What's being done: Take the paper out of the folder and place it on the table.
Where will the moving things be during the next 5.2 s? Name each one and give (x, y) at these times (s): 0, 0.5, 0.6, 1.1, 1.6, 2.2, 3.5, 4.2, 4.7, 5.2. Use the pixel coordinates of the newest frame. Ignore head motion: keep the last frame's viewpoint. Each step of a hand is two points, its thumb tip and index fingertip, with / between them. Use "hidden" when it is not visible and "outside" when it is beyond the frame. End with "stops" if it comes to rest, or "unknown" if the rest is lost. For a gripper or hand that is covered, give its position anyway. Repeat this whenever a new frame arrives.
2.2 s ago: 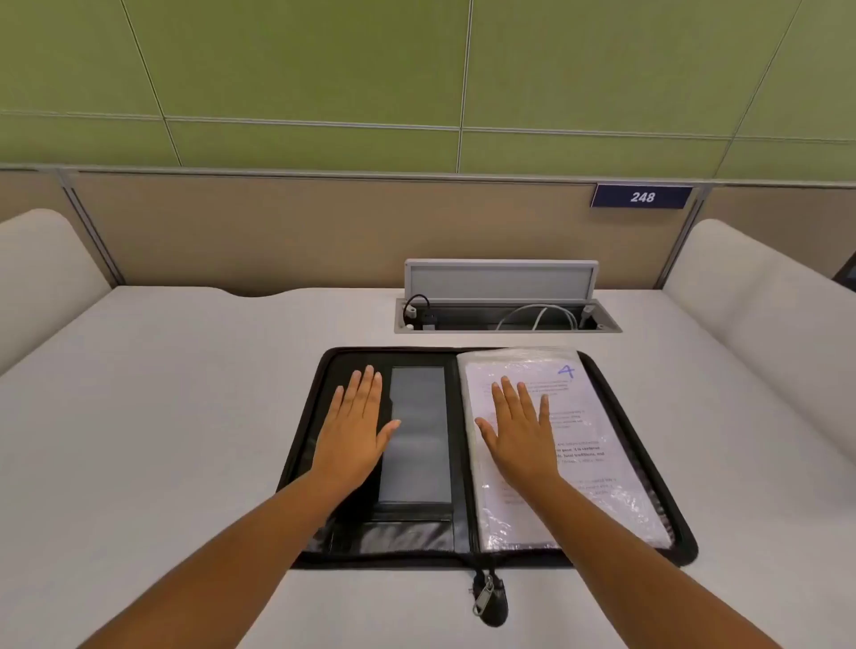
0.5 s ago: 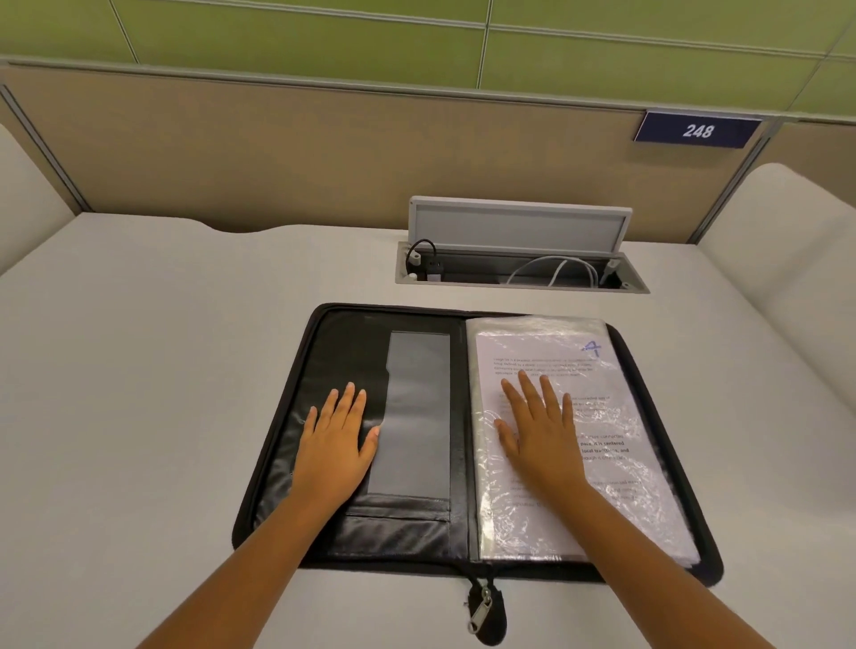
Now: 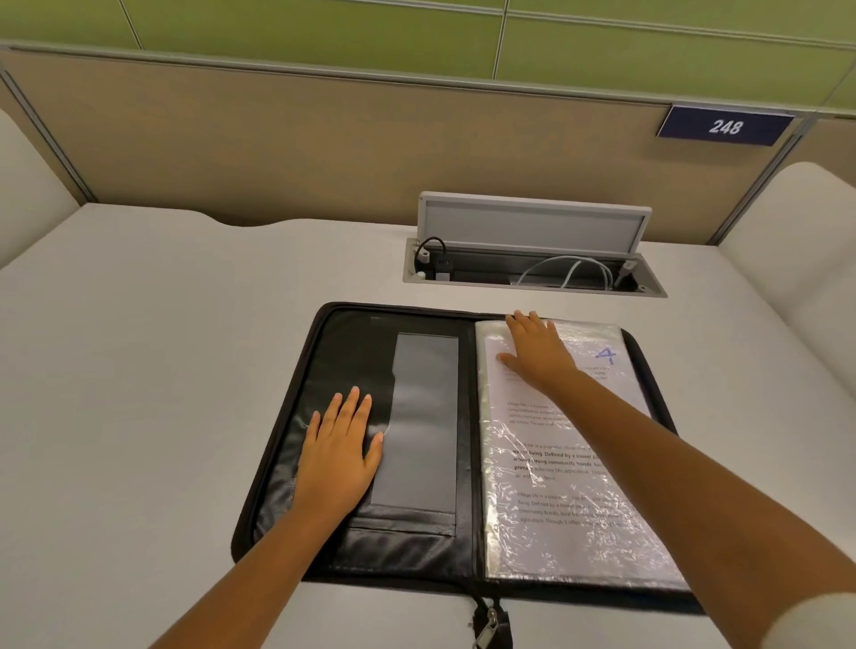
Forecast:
printed sheet marked 4: (575, 452) (575, 452) (575, 452) (573, 444) (577, 441) (560, 362) (258, 230) (205, 292) (217, 341) (200, 313)
left hand: (380, 431)/(365, 397) (379, 432)/(364, 397) (379, 431)/(364, 400) (379, 431)/(365, 400) (379, 431)/(365, 399) (378, 431)/(363, 400) (234, 333)/(163, 351) (138, 381)/(142, 383) (260, 407)/(247, 389) (236, 384)/(230, 359)
right hand: (498, 349)/(509, 310) (512, 348)/(512, 336) (514, 350)/(513, 338) (504, 344)/(498, 321) (488, 330)/(507, 341) (488, 275)/(516, 275) (314, 175)/(289, 129) (288, 361)/(269, 305) (329, 404)/(347, 363) (345, 398)/(363, 403)

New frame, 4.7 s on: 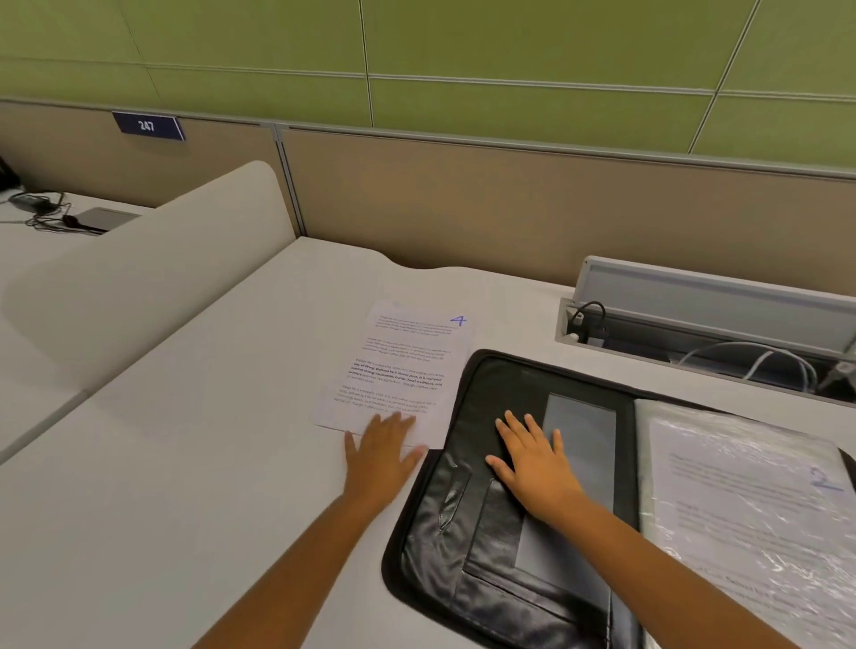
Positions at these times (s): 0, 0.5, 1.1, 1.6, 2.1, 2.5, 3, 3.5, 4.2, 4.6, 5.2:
printed sheet marked 4: (399, 369) (384, 342) hidden hidden hidden (302, 273) stops
clear plastic sleeve: (752, 533) (752, 533) (752, 533) (752, 533) (752, 533) (752, 533) (752, 533) (752, 533) (787, 604) (635, 565) (548, 552)
black zip folder: (631, 515) (631, 515) (631, 515) (631, 515) (631, 515) (631, 515) (631, 515) (655, 568) (658, 568) (654, 563) (654, 563)
left hand: (419, 436)/(405, 415) (397, 409)/(393, 384) unknown
right hand: (488, 451)/(498, 413) (497, 448)/(505, 456) unknown

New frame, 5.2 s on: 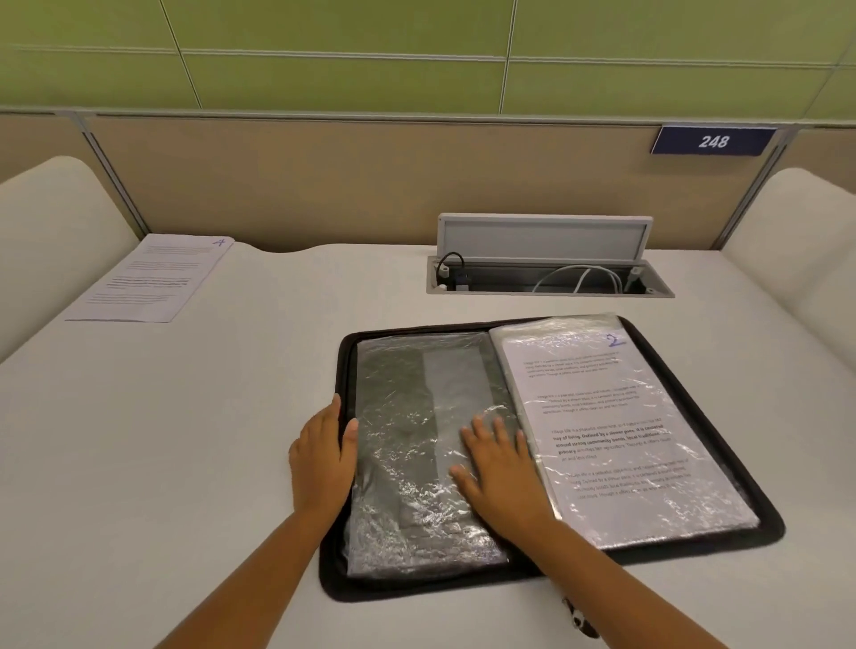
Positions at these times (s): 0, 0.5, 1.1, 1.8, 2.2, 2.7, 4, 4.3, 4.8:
printed sheet marked 2: (618, 428) (618, 428) (618, 428) (613, 431) (615, 437) (608, 436) (611, 443) (613, 444) (577, 341)
left hand: (354, 417)/(337, 397) (387, 431)/(384, 394) (391, 437)/(391, 405) stops
right hand: (447, 464)/(459, 419) (429, 432)/(416, 421) (532, 352)/(522, 329) (529, 346)/(521, 329) (518, 329)/(522, 320) (500, 328)/(502, 317) (536, 335)/(546, 328) (562, 350)/(549, 331) (576, 249)/(574, 245)

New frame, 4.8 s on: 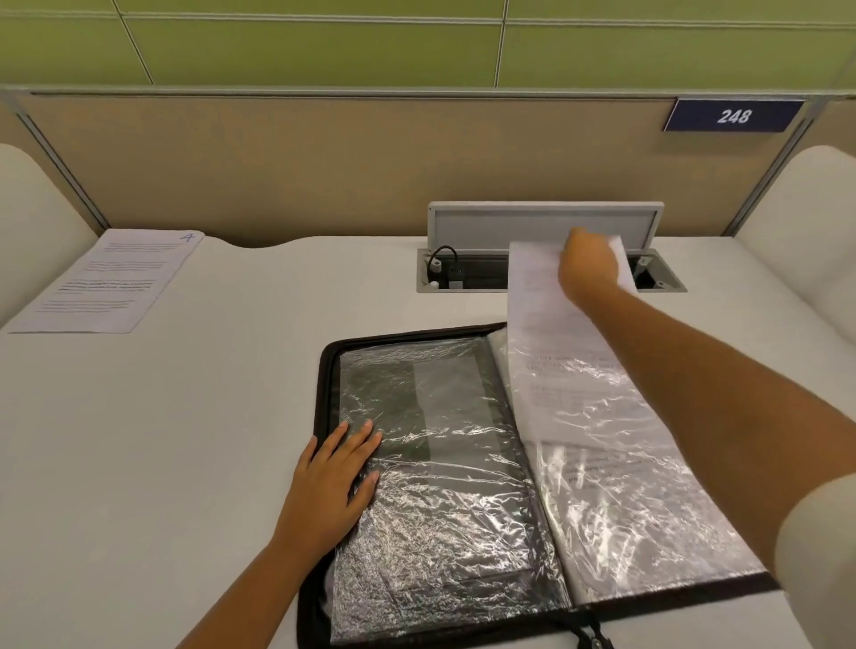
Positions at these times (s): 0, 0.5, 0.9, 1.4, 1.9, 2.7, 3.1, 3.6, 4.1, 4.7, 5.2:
printed sheet marked 4: (110, 278) (110, 278) (110, 278) (110, 278) (110, 278) (110, 278) (110, 278) (110, 278) (110, 289) (102, 286) (99, 293)
printed sheet marked 2: (582, 345) (519, 202) (434, 242) (466, 304) (424, 342) (205, 330) (235, 335) (230, 301) (225, 297) (202, 283) (185, 292)
left hand: (376, 468)/(378, 431) (375, 470)/(378, 436) (373, 470)/(377, 433) (373, 465)/(338, 418) (407, 417)/(405, 393) (143, 366)/(151, 370) (121, 392)/(118, 379) (92, 370)/(117, 358) (106, 365)/(132, 350) (113, 345)/(102, 313) (104, 342)/(120, 338)
right hand: (582, 250)/(580, 244) (548, 102)/(551, 113) (492, 162)/(490, 158) (488, 205)/(496, 197) (410, 221)/(423, 221) (181, 468)/(203, 444) (202, 412)/(232, 402) (190, 367)/(225, 359) (189, 363)/(222, 353) (139, 339)/(172, 346) (111, 359)/(136, 360)

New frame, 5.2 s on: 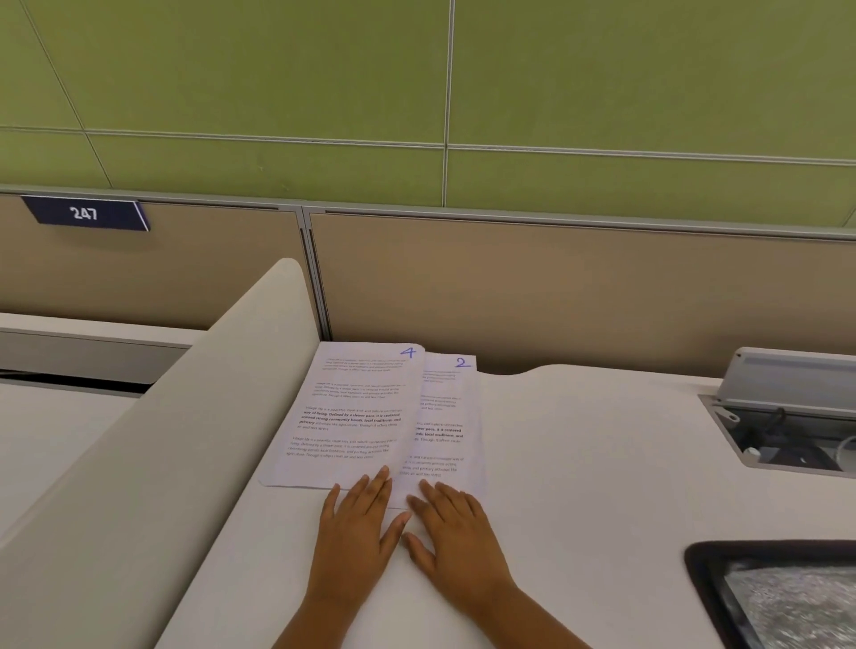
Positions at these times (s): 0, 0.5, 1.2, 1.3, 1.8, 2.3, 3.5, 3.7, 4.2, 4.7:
left hand: (401, 504)/(388, 483) (402, 503)/(387, 487) (398, 499)/(388, 483) (401, 503)/(389, 485) outside/(473, 585) outside outside outside outside outside
right hand: (405, 527)/(406, 516) (440, 495)/(437, 501) (423, 503)/(424, 497) (425, 504)/(433, 487) (479, 618)/(471, 583) outside outside outside outside outside

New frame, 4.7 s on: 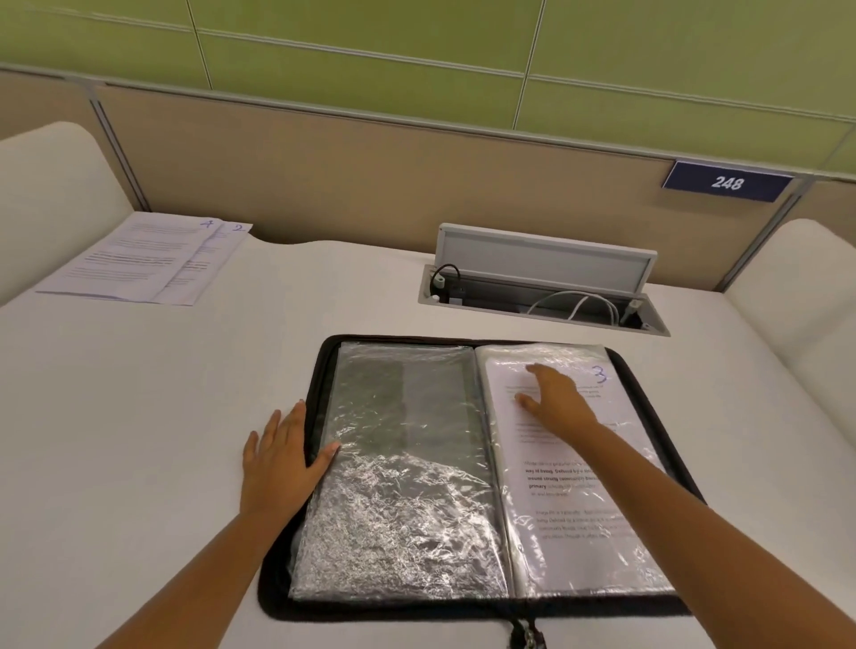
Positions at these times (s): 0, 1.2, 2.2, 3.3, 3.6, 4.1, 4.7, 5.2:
printed sheet marked 3: (575, 468) (581, 473) (456, 233) (264, 308) (270, 306) (255, 278) (257, 279) (232, 270)
left hand: (334, 440)/(298, 402) (330, 438)/(300, 406) (336, 439)/(302, 405) (174, 343)/(180, 348) (167, 357)/(166, 337) (173, 335)/(174, 316) (173, 338)/(167, 308) (159, 312)/(167, 300)
right hand: (517, 393)/(529, 361) (519, 361)/(524, 358) (461, 172)/(460, 175) (212, 397)/(245, 391) (232, 377)/(258, 365) (244, 325)/(265, 324) (254, 316)/(272, 332) (227, 326)/(244, 330)

